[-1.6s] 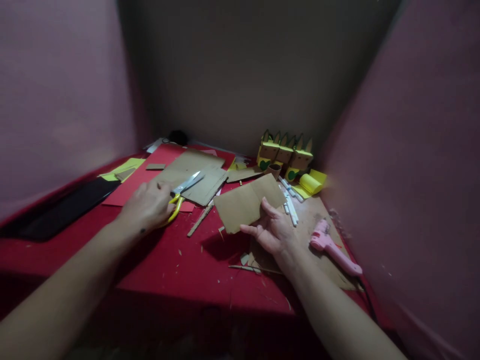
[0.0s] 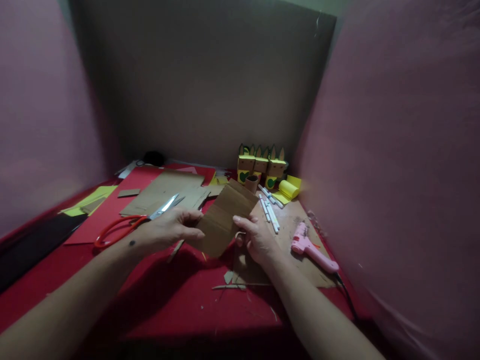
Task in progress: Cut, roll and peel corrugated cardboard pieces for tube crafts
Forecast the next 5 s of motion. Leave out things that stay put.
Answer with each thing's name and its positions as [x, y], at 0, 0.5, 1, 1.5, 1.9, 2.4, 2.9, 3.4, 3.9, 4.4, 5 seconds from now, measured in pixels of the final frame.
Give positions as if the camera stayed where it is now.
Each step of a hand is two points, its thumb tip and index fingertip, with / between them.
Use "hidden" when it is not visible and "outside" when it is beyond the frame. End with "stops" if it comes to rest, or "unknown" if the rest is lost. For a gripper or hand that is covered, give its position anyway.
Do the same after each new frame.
rectangular corrugated cardboard piece: [225, 218] [221, 217] [212, 227] [216, 233] [215, 236] [217, 236] [224, 218] stops
left hand: [206, 236]/[214, 231] [195, 217]/[210, 219] [204, 217]/[211, 214] [199, 223]/[212, 223] [199, 231]/[211, 234] [202, 240]/[214, 239] [212, 225]/[209, 231] [208, 227]/[208, 235] [213, 226]/[218, 225] [213, 226]/[213, 231] [211, 228]/[204, 237]
right hand: [234, 218]/[233, 214] [237, 214]/[232, 211] [228, 222]/[226, 226] [229, 222]/[229, 225] [225, 226]/[228, 231] [224, 227]/[226, 229] [235, 217]/[236, 219] [230, 219]/[230, 218] [228, 223]/[227, 227] [225, 228]/[226, 224] [225, 226]/[225, 222]

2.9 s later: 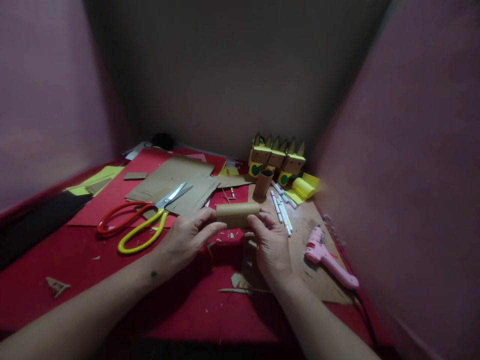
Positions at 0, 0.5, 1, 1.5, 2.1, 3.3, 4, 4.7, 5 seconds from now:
rectangular corrugated cardboard piece: [236, 215] [235, 216] [233, 213] [234, 214] [235, 215] [225, 207] [229, 220] stops
left hand: [222, 223]/[219, 227] [218, 223]/[216, 232] [224, 224]/[228, 222] [224, 224]/[222, 227] [221, 224]/[212, 233] [217, 211]/[214, 217] [233, 218]/[224, 229] [234, 219]/[231, 232] [231, 219]/[225, 230]
right hand: [248, 215]/[248, 218] [243, 218]/[242, 216] [241, 222]/[240, 227] [238, 229]/[239, 224] [238, 226]/[238, 221] [255, 215]/[256, 208] [220, 229]/[222, 212] [254, 196]/[257, 180] [254, 177]/[268, 165]

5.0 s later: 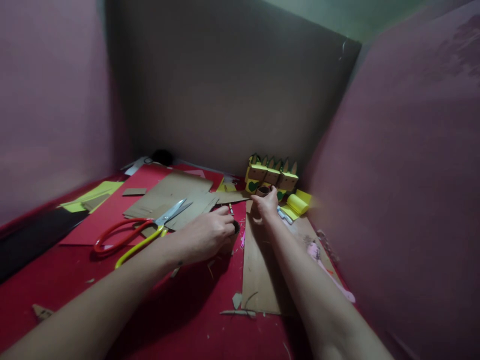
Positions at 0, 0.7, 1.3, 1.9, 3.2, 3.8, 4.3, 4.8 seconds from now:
rectangular corrugated cardboard piece: [231, 233] [222, 232] [220, 234] [220, 233] [241, 216] [252, 225] [251, 228] [250, 229]
short brown cardboard tube: [260, 203] [243, 233] [238, 234] [236, 234] [264, 207] stops
left hand: [234, 235]/[227, 247] [225, 230]/[221, 242] [224, 231]/[216, 241] [222, 234]/[221, 240] [230, 212]/[229, 216] [243, 233]/[246, 228] [240, 218]/[230, 236] [238, 224]/[226, 243]
right hand: [253, 194]/[265, 182] [234, 244]/[239, 218] [225, 249]/[232, 228] [223, 250]/[232, 227] [246, 231]/[250, 241] [259, 230]/[258, 237] [259, 237]/[255, 234] [257, 237]/[255, 234]

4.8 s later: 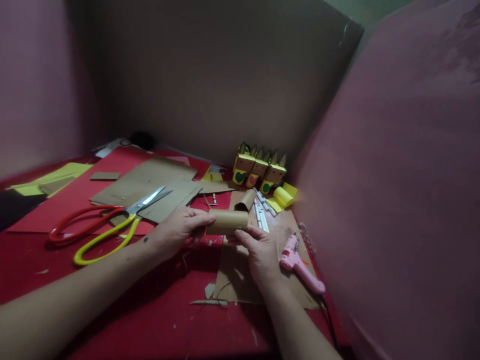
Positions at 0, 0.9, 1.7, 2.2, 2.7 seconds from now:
pink hot glue gun: [297, 263] [297, 263] [307, 254] [272, 274] [244, 276]
left hand: [216, 216]/[202, 235] [218, 217]/[205, 234] [218, 225]/[214, 239] [223, 231]/[215, 236] [225, 235]/[217, 241]
right hand: [234, 230]/[233, 227] [247, 257]/[238, 235] [308, 269]/[308, 246] [264, 290]/[262, 256] [241, 298]/[250, 255]

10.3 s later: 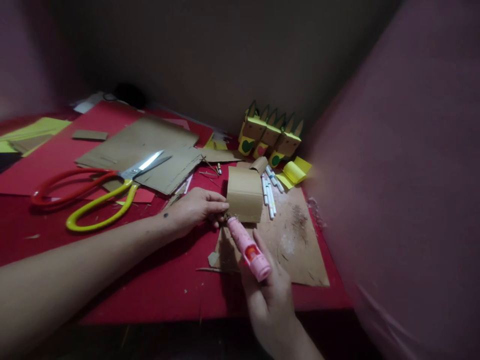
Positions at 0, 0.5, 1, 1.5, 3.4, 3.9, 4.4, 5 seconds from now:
rectangular corrugated cardboard piece: [245, 195] [244, 195] [244, 196] [244, 195] [241, 189] [245, 181] [259, 188] [236, 166]
pink hot glue gun: [250, 250] [249, 247] [250, 250] [250, 252] hidden [316, 239] [317, 236] [308, 232]
left hand: [235, 208]/[228, 214] [233, 208]/[228, 213] [232, 208]/[228, 213] [232, 208]/[228, 214] [231, 200]/[227, 205] [235, 200]/[234, 200] [247, 209]/[244, 207] [225, 183]/[223, 183]

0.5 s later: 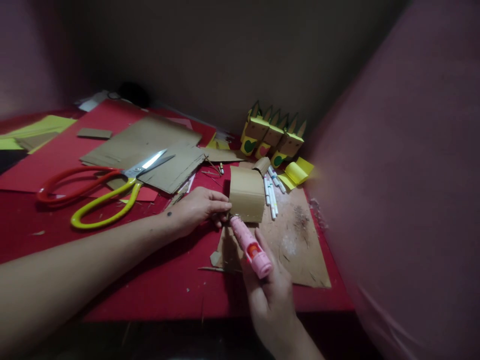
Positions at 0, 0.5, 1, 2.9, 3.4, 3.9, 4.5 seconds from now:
rectangular corrugated cardboard piece: [247, 195] [246, 196] [247, 194] [244, 189] [248, 181] [262, 188] [239, 166]
pink hot glue gun: [252, 247] [252, 250] [253, 252] hidden [318, 240] [319, 237] [310, 232]
left hand: [235, 207]/[230, 213] [234, 207]/[230, 213] [234, 207]/[230, 213] [234, 199]/[229, 205] [238, 199]/[237, 200] [250, 209]/[247, 206] [228, 182]/[226, 182]

